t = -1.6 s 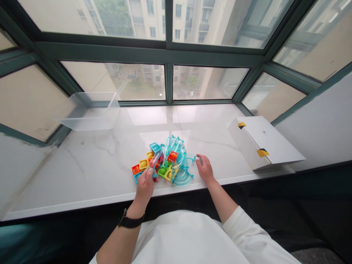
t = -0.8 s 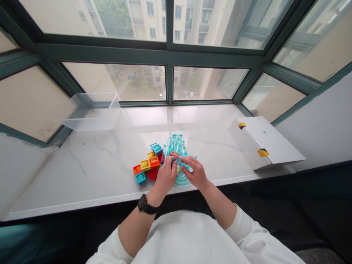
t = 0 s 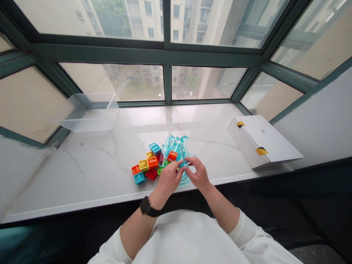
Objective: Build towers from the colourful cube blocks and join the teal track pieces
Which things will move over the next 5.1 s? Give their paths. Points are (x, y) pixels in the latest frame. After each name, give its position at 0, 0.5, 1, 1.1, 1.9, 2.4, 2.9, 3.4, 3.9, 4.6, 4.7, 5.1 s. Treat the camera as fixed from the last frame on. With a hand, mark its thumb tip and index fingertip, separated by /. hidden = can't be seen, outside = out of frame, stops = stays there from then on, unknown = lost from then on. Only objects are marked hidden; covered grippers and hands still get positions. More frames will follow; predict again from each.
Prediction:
wavy teal track piece: (184, 150) (193, 149) (193, 152) (194, 151) (203, 146) (198, 142) (199, 142) (213, 141) stops
left hand: (184, 168)/(184, 162) (188, 169)/(188, 165) (185, 171)/(188, 169) (182, 169)/(185, 168) (153, 174)/(155, 176) stops
right hand: (185, 167)/(184, 160) (191, 163)/(189, 161) (192, 170)/(192, 164) (194, 170)/(195, 163) (203, 154)/(204, 151) (197, 150)/(198, 147) (198, 150)/(199, 147) (213, 148)/(214, 146) stops

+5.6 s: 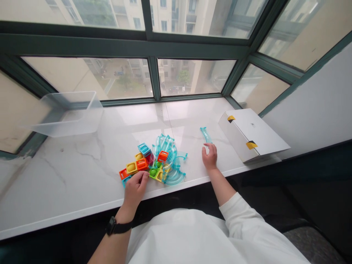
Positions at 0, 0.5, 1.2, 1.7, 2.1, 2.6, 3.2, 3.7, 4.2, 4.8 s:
curved teal track piece: (181, 156) (174, 155) (169, 157) (167, 157) (166, 157) (168, 152) (162, 163) (167, 159) (174, 156) (200, 139)
left hand: (147, 174)/(149, 176) (153, 175)/(154, 176) (152, 176)/(153, 173) (153, 176)/(154, 173) (160, 176)/(158, 169) (160, 177)/(158, 169) (158, 171)/(157, 167) (165, 173)/(163, 170) (172, 171)/(169, 168) (156, 173)/(156, 170)
right hand: (204, 147)/(203, 145) (176, 156)/(176, 152) (171, 161)/(171, 154) (170, 161)/(169, 153) (169, 161)/(167, 153) (174, 155)/(173, 146) (163, 170)/(163, 155) (168, 175)/(168, 158) (174, 177)/(172, 171) (201, 151)/(200, 150)

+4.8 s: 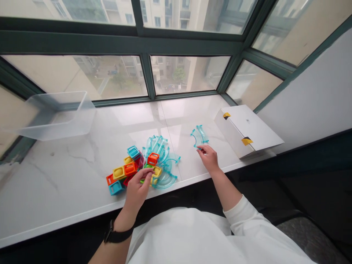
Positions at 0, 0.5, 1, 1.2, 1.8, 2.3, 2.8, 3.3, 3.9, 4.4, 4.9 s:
left hand: (152, 173)/(152, 170) (147, 175)/(148, 172) (147, 175)/(148, 173) (147, 176)/(149, 174) (148, 177)/(149, 174) (147, 176)/(149, 174) (147, 176)/(149, 173) (148, 176)/(149, 174) (147, 175)/(149, 173) (147, 175)/(149, 173) (145, 175)/(145, 185)
right hand: (198, 149)/(196, 148) (193, 143)/(191, 142) (193, 144)/(191, 143) (195, 145)/(191, 143) (196, 145)/(192, 143) (203, 142)/(206, 139) (204, 143)/(206, 140) (202, 143)/(203, 139) (196, 144)/(194, 143) (197, 143)/(195, 141) (181, 165)/(177, 162)

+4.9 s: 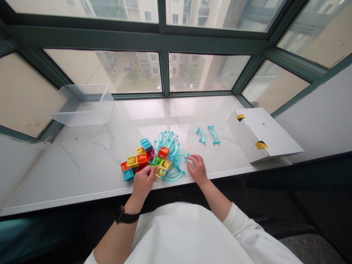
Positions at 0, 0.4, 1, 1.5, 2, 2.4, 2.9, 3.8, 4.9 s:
curved teal track piece: (183, 156) (182, 156) (177, 154) (178, 145) (181, 143) (179, 149) (176, 160) (180, 165) (194, 143)
left hand: (156, 166)/(155, 175) (157, 164)/(157, 160) (169, 169)/(169, 167) (169, 171)/(169, 168) (170, 171)/(171, 171) (168, 168)/(168, 160) (167, 167)/(167, 163) (164, 173)/(167, 173) (190, 154)/(193, 151)
right hand: (189, 161)/(186, 158) (189, 160)/(185, 157) (184, 158)/(180, 153) (182, 152)/(178, 149) (183, 151)/(181, 147) (181, 159)/(178, 154) (175, 167)/(176, 152) (189, 163)/(189, 158) (195, 158)/(192, 153)

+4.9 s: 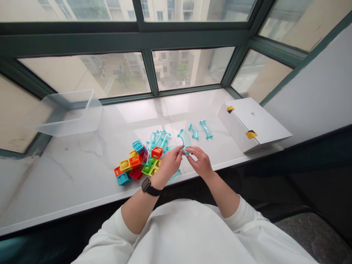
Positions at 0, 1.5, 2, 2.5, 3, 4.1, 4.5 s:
curved teal track piece: (185, 139) (193, 130) stops
left hand: (182, 151)/(185, 147) (192, 136)/(192, 134) stops
right hand: (188, 155)/(184, 150) (198, 136)/(195, 135) stops

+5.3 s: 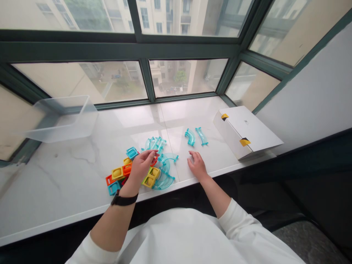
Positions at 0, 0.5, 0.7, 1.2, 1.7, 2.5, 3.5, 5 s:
curved teal track piece: (171, 158) (167, 161) (167, 160) (165, 159) (167, 161) (161, 169) (156, 175) (186, 138)
left hand: (156, 151)/(159, 152) (137, 175)/(141, 173) (143, 174)/(147, 172) (169, 180)/(170, 170) (166, 178)/(168, 171) (157, 169)/(156, 162) (158, 169)/(155, 174) (184, 148)/(187, 148)
right hand: (189, 158)/(188, 151) (174, 161)/(172, 151) (174, 161)/(174, 152) (172, 162)/(175, 156) (176, 163)/(177, 158) (170, 172)/(173, 157) (168, 176)/(166, 175) (196, 147)/(198, 142)

